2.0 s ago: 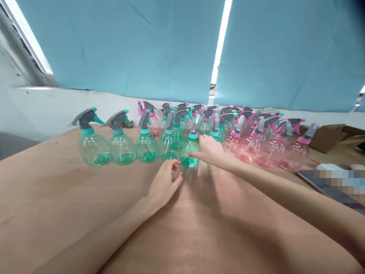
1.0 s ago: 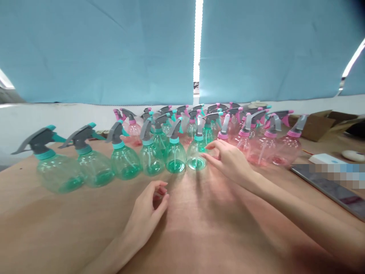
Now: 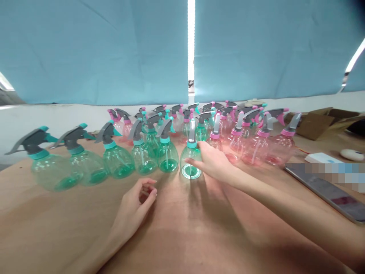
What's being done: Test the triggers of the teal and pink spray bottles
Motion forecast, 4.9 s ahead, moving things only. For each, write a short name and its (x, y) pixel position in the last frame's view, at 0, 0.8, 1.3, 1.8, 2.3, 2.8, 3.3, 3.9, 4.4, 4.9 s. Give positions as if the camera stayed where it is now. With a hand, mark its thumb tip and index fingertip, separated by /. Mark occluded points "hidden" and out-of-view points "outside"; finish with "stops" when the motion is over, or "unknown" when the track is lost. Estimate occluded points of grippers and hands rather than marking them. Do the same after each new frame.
teal spray bottle: (192, 158) (210, 219) (205, 207) (201, 199) (198, 196) (194, 199) (192, 204) (192, 200) stops
left hand: (154, 190)/(154, 186) (176, 184)/(173, 176) (170, 141)/(159, 138) (170, 140)/(162, 139) (166, 148)/(155, 139) (207, 185)/(199, 157) (201, 179)/(204, 171) (197, 178)/(203, 175) (199, 175)/(203, 168) (199, 177)/(205, 159)
right hand: (186, 159)/(195, 151) (199, 235)/(208, 198) (195, 219)/(205, 187) (191, 207)/(201, 180) (189, 205)/(198, 174) (183, 223)/(189, 173) (205, 217)/(196, 183) (216, 216)/(205, 181) (217, 215)/(206, 182) (216, 213)/(206, 182)

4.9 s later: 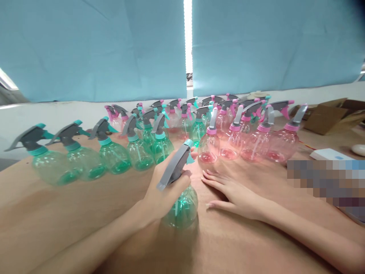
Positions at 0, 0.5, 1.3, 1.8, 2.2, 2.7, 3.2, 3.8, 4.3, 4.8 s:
left hand: (189, 174)/(196, 156) (189, 174)/(196, 156) (189, 174)/(192, 166) (185, 174)/(189, 173) (188, 171)/(191, 167) (189, 174)/(195, 157) (188, 172)/(195, 156) (188, 172)/(194, 155) (185, 175)/(191, 169) unknown

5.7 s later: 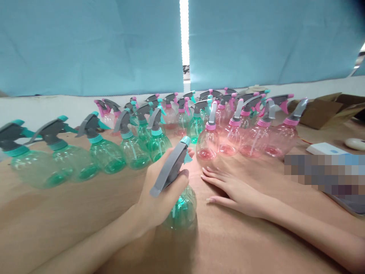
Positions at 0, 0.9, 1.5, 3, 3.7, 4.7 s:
left hand: (186, 172)/(192, 156) (187, 171)/(194, 157) (184, 174)/(189, 169) unknown

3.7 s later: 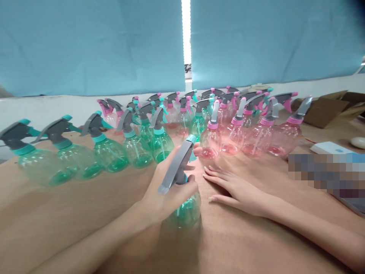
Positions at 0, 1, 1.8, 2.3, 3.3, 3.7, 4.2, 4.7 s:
teal spray bottle: (184, 194) (181, 196) (181, 198) (182, 201) (181, 225) (178, 167) (179, 150) (180, 144)
left hand: (193, 180)/(201, 147) (190, 178)/(195, 167) (194, 174)/(198, 156) (191, 175)/(197, 161) (207, 160)/(199, 148) (168, 177)/(165, 164) (162, 186)/(166, 178) (163, 188)/(169, 183)
right hand: (211, 201)/(202, 176) (211, 202)/(202, 176) (211, 202)/(203, 175) (211, 202)/(203, 175) (178, 216)/(181, 171) (177, 169)/(184, 152) (180, 153)/(186, 125) (181, 149)/(186, 123)

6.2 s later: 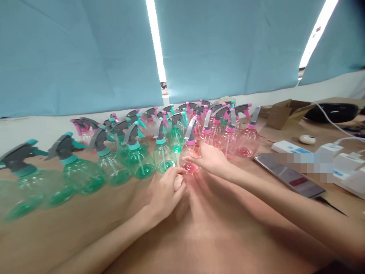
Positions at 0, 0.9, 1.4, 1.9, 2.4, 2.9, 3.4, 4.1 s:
pink spray bottle: (190, 154) (153, 221) (142, 210) (139, 211) (141, 207) (141, 205) (141, 207) (139, 209)
left hand: (183, 180)/(186, 176) (163, 184)/(168, 169) (151, 186)/(158, 173) (150, 188)/(155, 186) (151, 186)/(158, 171) (152, 188)/(161, 168) (152, 186)/(156, 173) (150, 187)/(158, 171)
right hand: (185, 157)/(193, 148) (154, 238)/(157, 193) (188, 204)/(185, 179) (188, 206)/(184, 179) (187, 206)/(183, 179) (189, 201)/(184, 179) (189, 198)/(184, 179) (189, 198)/(185, 180)

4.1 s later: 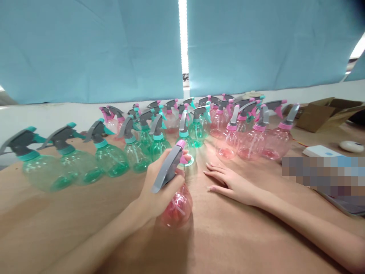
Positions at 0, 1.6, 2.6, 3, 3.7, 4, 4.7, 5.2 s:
left hand: (179, 175)/(187, 161) (178, 174)/(185, 154) (181, 173)/(187, 151) (182, 173)/(186, 155) (182, 172)/(187, 149) (182, 172)/(186, 151) (179, 179)/(182, 176) (180, 179)/(187, 165)

